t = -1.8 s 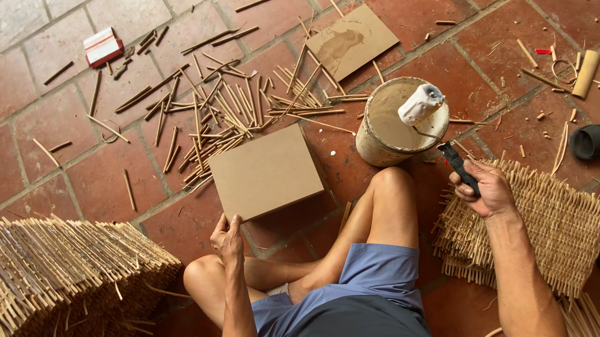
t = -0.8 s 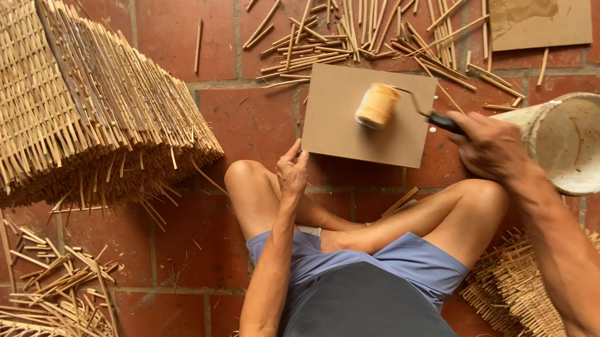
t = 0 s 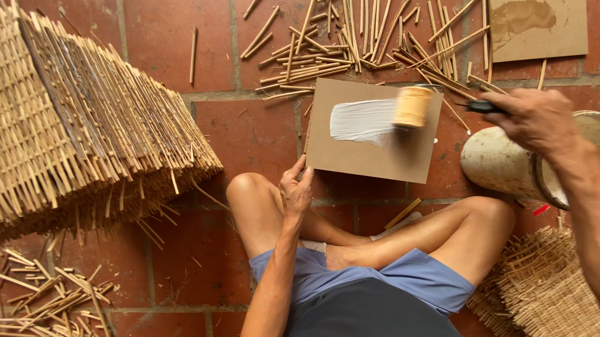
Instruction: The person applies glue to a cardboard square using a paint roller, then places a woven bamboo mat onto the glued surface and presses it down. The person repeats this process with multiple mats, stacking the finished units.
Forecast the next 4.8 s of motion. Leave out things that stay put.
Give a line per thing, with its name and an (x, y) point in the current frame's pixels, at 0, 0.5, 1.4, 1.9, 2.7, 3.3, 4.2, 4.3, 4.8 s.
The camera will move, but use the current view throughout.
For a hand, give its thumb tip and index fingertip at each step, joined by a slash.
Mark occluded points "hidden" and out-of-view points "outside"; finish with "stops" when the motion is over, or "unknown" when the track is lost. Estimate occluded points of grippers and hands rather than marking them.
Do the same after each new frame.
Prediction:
paint roller with black handle: (412, 107) (409, 96) (408, 128) (410, 153) (415, 174) (429, 142) (387, 167) (388, 131) (344, 128)
left hand: (310, 169)/(302, 155) (310, 167)/(302, 154) (308, 164)/(302, 153) (305, 158)/(305, 152) (289, 166)/(294, 157) (288, 174)/(293, 164) (291, 169)/(296, 159) (291, 168)/(297, 160) (296, 168)/(300, 159)
right hand: (485, 113)/(486, 97) (488, 102)/(486, 84) (478, 144)/(476, 126) (485, 172)/(482, 153) (466, 226)/(473, 202) (418, 204)/(427, 194) (372, 226)/(387, 209) (375, 190)/(382, 188) (328, 190)/(341, 190)

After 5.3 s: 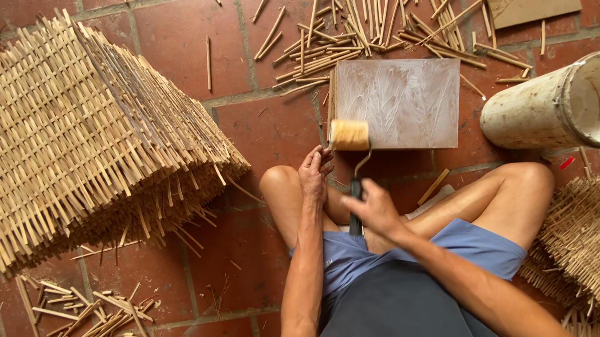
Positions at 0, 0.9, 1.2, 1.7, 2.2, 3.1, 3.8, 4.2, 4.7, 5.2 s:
paint roller with black handle: (350, 135) (367, 134) (459, 136) (338, 92) (452, 71) (414, 70) (558, 120) (390, 141) outside (587, 151)
left hand: (317, 151)/(321, 143) (310, 151)/(313, 145) (311, 153)/(314, 146) (310, 154)/(313, 148) (313, 155)/(315, 149) (308, 155)/(310, 149) (314, 171)/(312, 169) (311, 168)/(311, 164) (303, 175)/(301, 172) (372, 230)/(373, 219)
right hand: (343, 198)/(357, 196) (434, 136)/(429, 129) (534, 146)/(528, 124) (395, 88)/(397, 78) (517, 73)/(524, 52) (474, 77)/(485, 73) (559, 186)/(569, 174) (444, 160)/(443, 146) (592, 203)/outside outside

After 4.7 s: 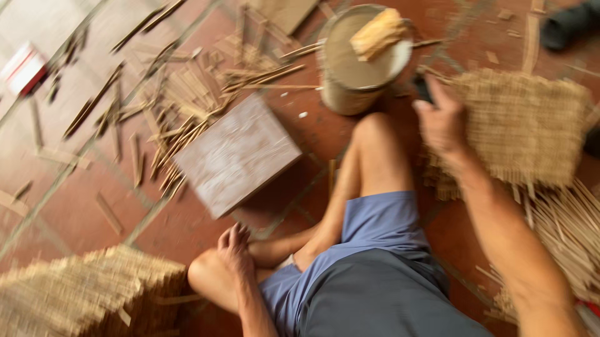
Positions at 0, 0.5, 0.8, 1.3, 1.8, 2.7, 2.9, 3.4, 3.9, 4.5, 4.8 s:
paint roller with black handle: (380, 36) (374, 68) stops
woven bamboo mat: (516, 126) (516, 126) (503, 139) (515, 137) (589, 177) (294, 199) (284, 201) (234, 153) (240, 151) (245, 146) (265, 166)
left hand: (234, 229)/(235, 226) (307, 234)/(304, 225) (414, 225)/(413, 214) (399, 224)/(396, 212) (476, 198)/(473, 184) (262, 247)/(259, 240) (250, 245)/(248, 237) (201, 191)/(190, 186) (202, 193)/(197, 187) (204, 184)/(203, 182) (224, 206)/(224, 204)
right hand: (418, 101)/(427, 75) (500, 151)/(506, 140) (567, 124)/(560, 122) (569, 91)/(562, 100) outside (342, 185)/(337, 177) (329, 183)/(324, 171) (277, 139)/(282, 119) (288, 133)/(287, 126) (292, 121)/(288, 119) (310, 143)/(312, 138)

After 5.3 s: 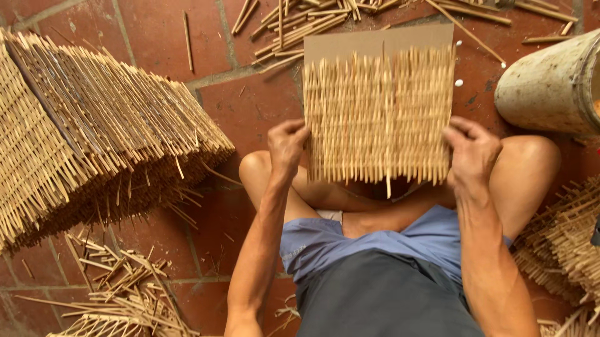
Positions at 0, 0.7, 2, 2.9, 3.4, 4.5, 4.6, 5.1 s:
woven bamboo mat: (378, 114) (394, 128) (373, 149) (362, 143) (386, 159) (415, 149) (403, 137) (167, 100)
left hand: (306, 124)/(305, 118) (300, 155)/(298, 145) (282, 158)/(284, 146) (285, 152)/(291, 141) (281, 178)/(274, 167) (307, 184)/(303, 166) (294, 173)/(291, 152) (91, 141)/(81, 118)
right hand: (446, 126)/(450, 116) (469, 144)/(480, 136) (451, 196)/(453, 171) (432, 183)/(428, 157) (487, 182)/(495, 166) (541, 152)/(524, 128) (535, 119)/(518, 99) (294, 32)/(278, 22)

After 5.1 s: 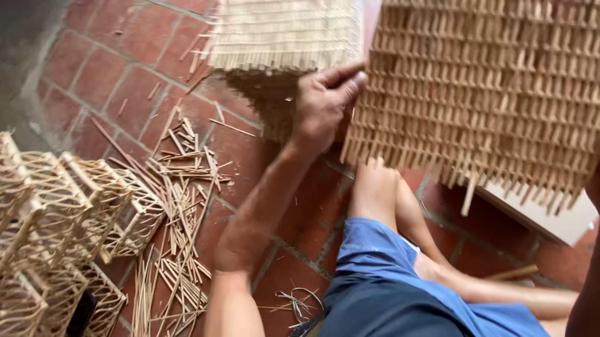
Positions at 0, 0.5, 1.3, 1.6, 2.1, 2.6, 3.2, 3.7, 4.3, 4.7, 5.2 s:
woven bamboo mat: (483, 94) (298, 11) (288, 10) (291, 16) (294, 22) (335, 37) stops
left hand: (358, 76)/(362, 59) outside (229, 21)/(229, 13) (223, 25)/(227, 12) (301, 36)/(296, 12) unknown
right hand: (575, 119)/(561, 104) outside (362, 15)/(364, 9) (363, 17)/(373, 0) (312, 42)/(315, 17) outside outside outside outside outside outside

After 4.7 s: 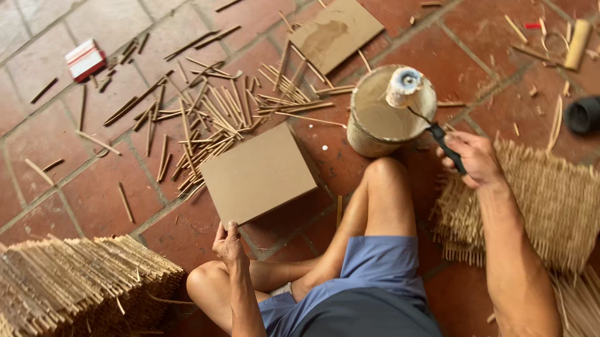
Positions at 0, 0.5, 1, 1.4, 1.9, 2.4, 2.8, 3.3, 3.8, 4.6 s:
paint roller with black handle: (405, 88) (399, 77) (236, 159) (277, 150) (291, 132) (259, 147) (231, 186) (267, 181) (313, 165) (280, 144)
left hand: (232, 222)/(229, 216) (236, 220)/(226, 213) (243, 211)/(236, 208) (245, 213)/(239, 210) (247, 213)/(241, 209) (246, 214)/(241, 210) (247, 216)/(243, 209) (239, 215)/(242, 205) (229, 224)/(243, 208) (230, 224)/(243, 210)
right hand: (448, 136)/(441, 138) (441, 134)/(432, 133) (302, 144)/(294, 132) (327, 130)/(319, 118) (335, 105)/(329, 96) (304, 117)/(301, 112) (289, 158)/(284, 149) (322, 157)/(316, 148) (368, 155)/(361, 140) (331, 127)/(330, 119)

